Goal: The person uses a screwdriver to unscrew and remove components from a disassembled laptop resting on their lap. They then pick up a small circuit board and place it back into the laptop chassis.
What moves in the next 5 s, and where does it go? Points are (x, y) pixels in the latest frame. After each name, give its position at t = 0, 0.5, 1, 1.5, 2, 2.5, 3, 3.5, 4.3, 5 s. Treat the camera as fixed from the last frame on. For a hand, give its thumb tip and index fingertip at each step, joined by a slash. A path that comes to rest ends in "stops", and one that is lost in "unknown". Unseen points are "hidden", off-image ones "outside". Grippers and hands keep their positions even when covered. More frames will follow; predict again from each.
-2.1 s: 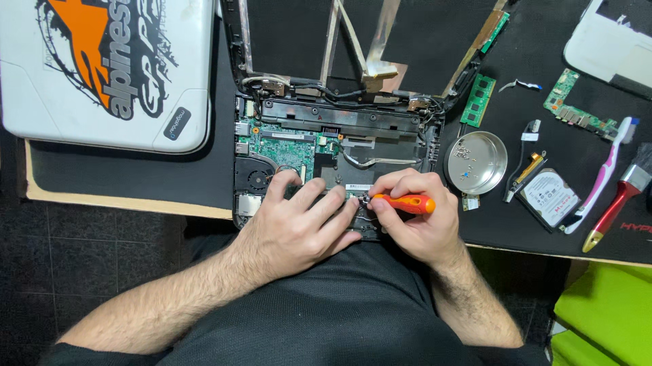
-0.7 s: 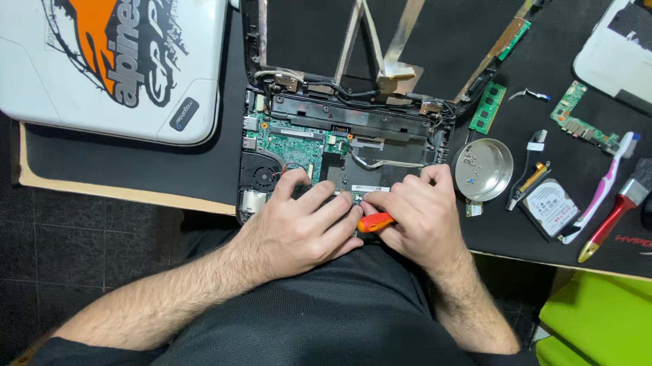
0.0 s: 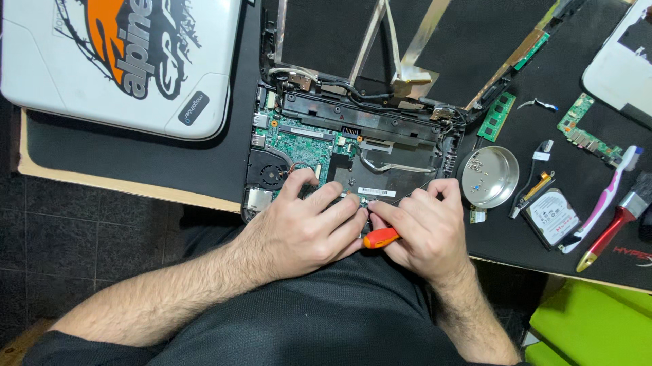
orange-handled screwdriver: (382, 237) (377, 235) (378, 235) (382, 235) (382, 237) (387, 230) (381, 223) stops

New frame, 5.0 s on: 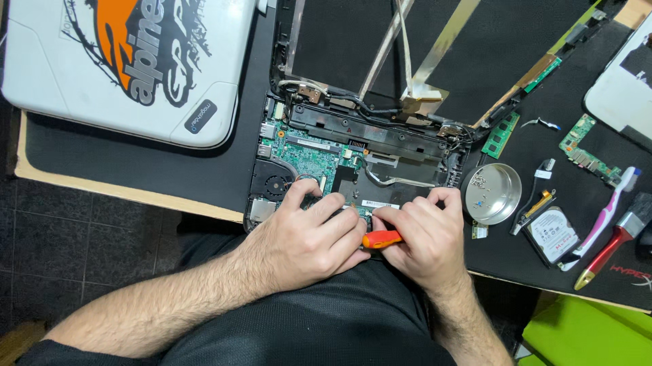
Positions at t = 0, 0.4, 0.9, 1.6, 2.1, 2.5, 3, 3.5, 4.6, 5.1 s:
orange-handled screwdriver: (383, 239) (382, 239) (382, 239) (385, 241) (422, 234) (416, 230) (419, 230) (420, 227) (423, 236) (418, 233)
left hand: (369, 246)/(355, 227) (370, 245)/(355, 226) (370, 247)/(355, 225) (369, 245)/(355, 226) (376, 246)/(359, 225) (375, 245)/(360, 223) (373, 247)/(362, 222) (374, 247)/(365, 218) stops
right hand: (376, 213)/(375, 213) (373, 213)/(374, 214) (374, 213)/(374, 214) (372, 215)/(374, 215) (399, 238)/(423, 221) (389, 231)/(416, 223) (395, 230)/(422, 224) (393, 226)/(422, 220) (386, 231)/(413, 226) (383, 229)/(407, 224)

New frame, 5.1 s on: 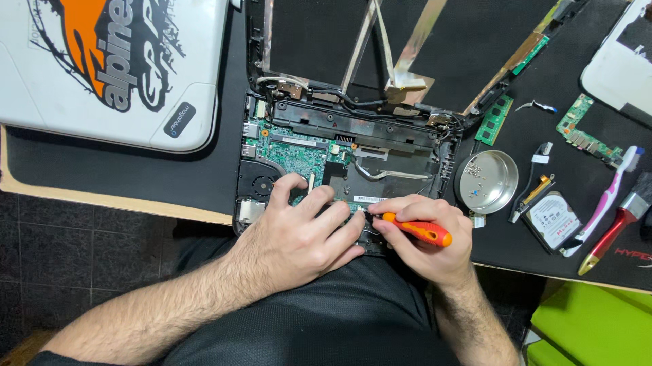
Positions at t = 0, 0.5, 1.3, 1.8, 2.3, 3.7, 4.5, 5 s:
orange-handled screwdriver: (411, 227) (412, 230) (409, 229) (410, 229) (468, 240) (359, 260) (353, 220) (348, 220)
left hand: (366, 243)/(356, 213) (368, 243)/(355, 214) (366, 243)/(354, 214) (367, 242)/(354, 215) (367, 243)/(357, 218) (373, 276)/(363, 254) (342, 232)/(357, 218) (343, 232)/(353, 218)
right hand: (375, 224)/(399, 218) (376, 227)/(401, 219) (372, 228)/(397, 220) (375, 225)/(400, 220) (445, 238)/(450, 226) (383, 276)/(377, 264) (380, 212)/(381, 213) (371, 209)/(374, 213)

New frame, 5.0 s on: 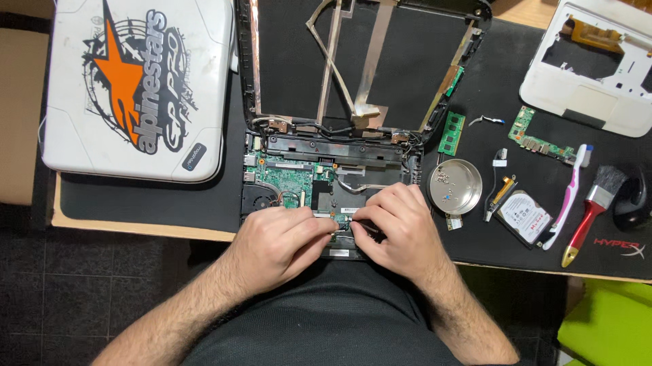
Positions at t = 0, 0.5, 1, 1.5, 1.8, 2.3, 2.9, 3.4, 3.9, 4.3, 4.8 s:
orange-handled screwdriver: (332, 225) (338, 241) (342, 244) (336, 185) (334, 196) (314, 229) stops
left hand: (328, 235)/(337, 223) (335, 240)/(334, 233) (339, 236)/(333, 236) (324, 183)/(324, 186) (321, 195)/(325, 194) (320, 227)/(318, 217) stops
right hand: (354, 217)/(357, 220) (354, 217)/(357, 220) (382, 204)/(373, 205) (359, 219)/(361, 220) (356, 218)/(357, 217) (355, 219)/(355, 219) (354, 217)/(355, 219) (353, 216)/(355, 220) stops

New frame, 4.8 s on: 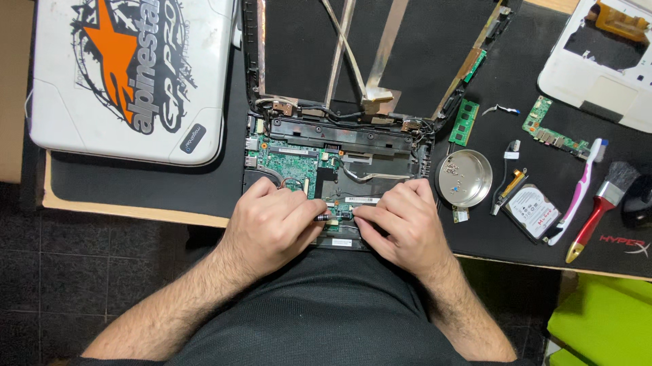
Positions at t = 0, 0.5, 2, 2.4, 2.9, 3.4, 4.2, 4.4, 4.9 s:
orange-handled screwdriver: (321, 217) (321, 217) (419, 192) (407, 194) (409, 199) (396, 205) (390, 208) stops
left hand: (320, 213)/(321, 207) (325, 215)/(323, 208) (352, 220)/(347, 213) (359, 236)/(356, 214) (360, 238)/(356, 211) (354, 236)/(346, 215) (358, 242)/(355, 214) stops
right hand: (357, 211)/(356, 214) (361, 212)/(358, 213) (394, 193)/(407, 185) (384, 195)/(403, 187) (383, 199)/(405, 189) (373, 203)/(388, 197) (367, 205)/(382, 201) stops

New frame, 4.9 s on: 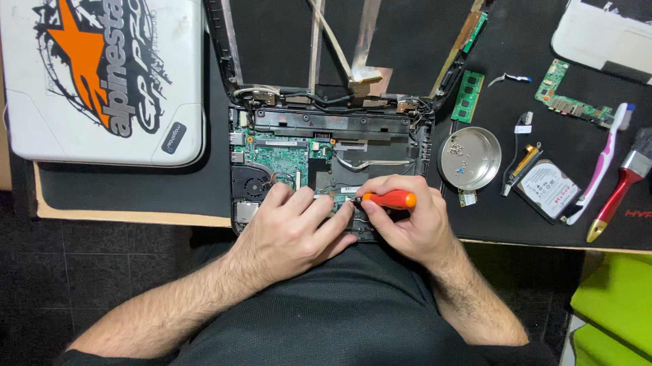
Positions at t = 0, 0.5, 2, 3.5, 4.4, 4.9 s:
orange-handled screwdriver: (387, 200) (392, 199) (390, 202) (388, 206) (418, 196) (415, 195)
left hand: (355, 236)/(351, 205) (356, 232)/(351, 204) (356, 232)/(354, 205) (362, 234)/(346, 210) (319, 251)/(302, 251) (320, 197)/(317, 190)
right hand: (364, 197)/(378, 192) (367, 196)/(381, 191) (365, 200)/(379, 196) (366, 210)/(380, 196) (395, 198)/(416, 185) (391, 195)/(412, 186)

